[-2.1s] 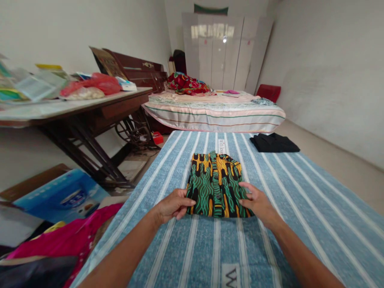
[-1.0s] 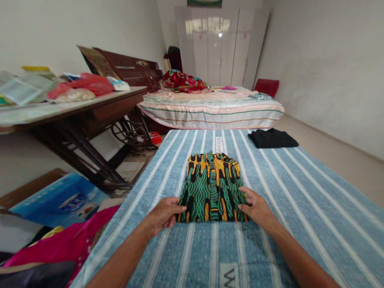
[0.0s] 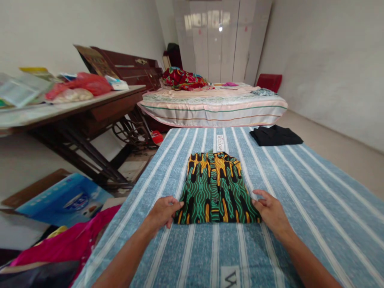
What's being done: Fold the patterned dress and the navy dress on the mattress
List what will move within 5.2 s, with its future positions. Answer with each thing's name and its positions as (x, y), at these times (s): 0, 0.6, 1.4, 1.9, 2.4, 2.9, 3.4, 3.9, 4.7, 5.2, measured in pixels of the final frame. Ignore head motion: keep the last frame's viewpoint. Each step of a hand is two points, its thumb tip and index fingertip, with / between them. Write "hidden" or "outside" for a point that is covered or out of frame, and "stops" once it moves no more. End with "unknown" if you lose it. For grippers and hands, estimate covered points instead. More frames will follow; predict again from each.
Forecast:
green, yellow and black patterned dress: (215, 188) (216, 189) (211, 184) (211, 177) (211, 179) (213, 181) (213, 181) (213, 183) (212, 186) (212, 187)
left hand: (185, 201)/(179, 207) (185, 194)/(183, 193) (225, 194)/(217, 177) unknown
right hand: (252, 201)/(251, 194) (252, 202)/(250, 194) (235, 156)/(231, 155) (222, 157)/(219, 152) (219, 153)/(218, 153) (228, 163)/(226, 161) (222, 157)/(221, 157) (208, 158)/(209, 154) (192, 165)/(192, 168) (190, 159)/(190, 160)

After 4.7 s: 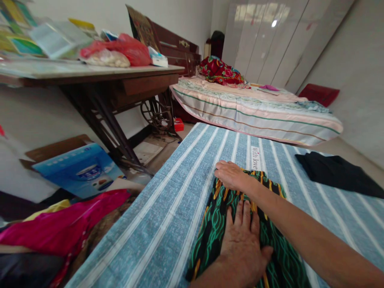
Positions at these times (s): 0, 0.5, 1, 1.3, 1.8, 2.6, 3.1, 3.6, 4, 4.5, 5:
green, yellow and black patterned dress: (245, 220) (246, 222) (251, 221) (260, 225) (251, 217) (253, 211) (252, 214) (254, 224) (260, 246) stops
left hand: (275, 247)/(256, 211) (275, 244)/(256, 209) (264, 238)/(256, 207) (243, 200)/(243, 201) (227, 173)/(226, 167) (246, 173)/(243, 173) (243, 172)/(246, 170) (230, 178)/(230, 170) (234, 200)/(232, 184) (233, 239)/(234, 216) (226, 282)/(227, 240)
right hand: (221, 177)/(220, 181) (221, 169)/(219, 169) (235, 175)/(229, 172) (266, 191)/(258, 188) (243, 203)/(245, 198) (242, 203)/(245, 196) (243, 205)/(244, 193) (244, 208)/(242, 198) (247, 208)/(244, 198) outside/(243, 261) (268, 287)/(249, 264)

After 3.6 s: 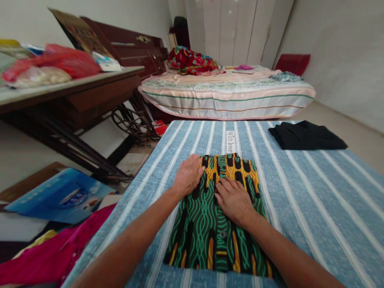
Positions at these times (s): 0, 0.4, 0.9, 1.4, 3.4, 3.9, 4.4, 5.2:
green, yellow and black patterned dress: (221, 206) (226, 224) stops
left hand: (203, 170)/(203, 163) (208, 189)/(206, 175) (208, 224)/(209, 204) (201, 262)/(201, 226) outside outside/(195, 284) unknown
right hand: (217, 193)/(216, 185) (219, 193)/(217, 185) (232, 261)/(216, 241) (234, 256)/(220, 242) outside outside outside outside

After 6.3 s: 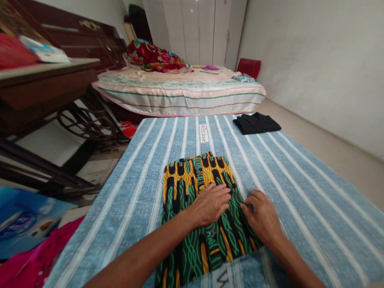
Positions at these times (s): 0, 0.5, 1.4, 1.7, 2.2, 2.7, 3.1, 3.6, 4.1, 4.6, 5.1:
green, yellow and black patterned dress: (202, 208) (203, 211) (203, 209) (203, 209) (200, 205) (193, 182) (194, 180) (198, 177) stops
left hand: (228, 207)/(231, 200) (228, 209)/(231, 202) (233, 212)/(238, 209) (233, 212)/(238, 209) (221, 211)/(230, 208) (158, 173)/(180, 179) (171, 181)/(174, 177) (169, 177)/(170, 179) (162, 186)/(159, 184) (167, 209)/(166, 210) (158, 204)/(160, 208)
right hand: (244, 203)/(245, 205) (244, 209)/(241, 202) (223, 260)/(211, 242) (226, 250)/(213, 241) (225, 234)/(213, 241) (193, 167)/(192, 171) (204, 168)/(206, 167) (214, 162)/(216, 161) (222, 156)/(222, 154) (232, 177)/(233, 178) (232, 178)/(232, 181)

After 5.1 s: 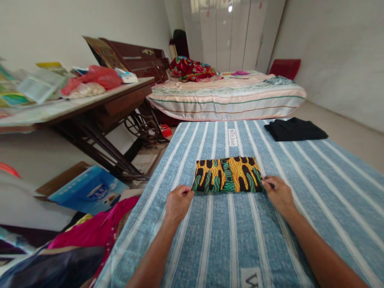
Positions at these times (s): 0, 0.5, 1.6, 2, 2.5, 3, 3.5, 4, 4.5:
green, yellow and black patterned dress: (227, 175) (226, 174) (226, 175) (226, 175) (226, 175) (230, 163) (234, 208) (238, 234) (250, 246)
left hand: (193, 192)/(194, 196) (199, 187)/(196, 189) (228, 176)/(224, 168) (220, 167)/(217, 162) (228, 196)/(232, 176) (228, 170)/(230, 166) (230, 183)/(237, 184) (222, 213)/(232, 212) (223, 231)/(227, 222)
right hand: (263, 182)/(262, 185) (262, 177)/(261, 184) (252, 168)/(249, 164) (246, 166)/(244, 162) (250, 188)/(237, 176) (245, 153)/(235, 156) (271, 173)/(249, 177) (286, 248)/(246, 242) (283, 271)/(271, 249)

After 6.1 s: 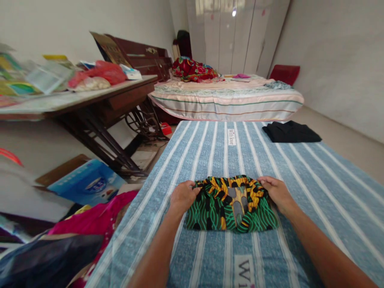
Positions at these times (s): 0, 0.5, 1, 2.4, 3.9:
left hand: (197, 188)/(196, 189) (193, 183)/(193, 186) (212, 178)/(212, 179) (205, 186)/(207, 188) (203, 186)/(206, 190)
right hand: (260, 182)/(257, 181) (260, 178)/(257, 178) (265, 185)/(260, 186) (218, 193)/(221, 193) (230, 194)/(229, 194)

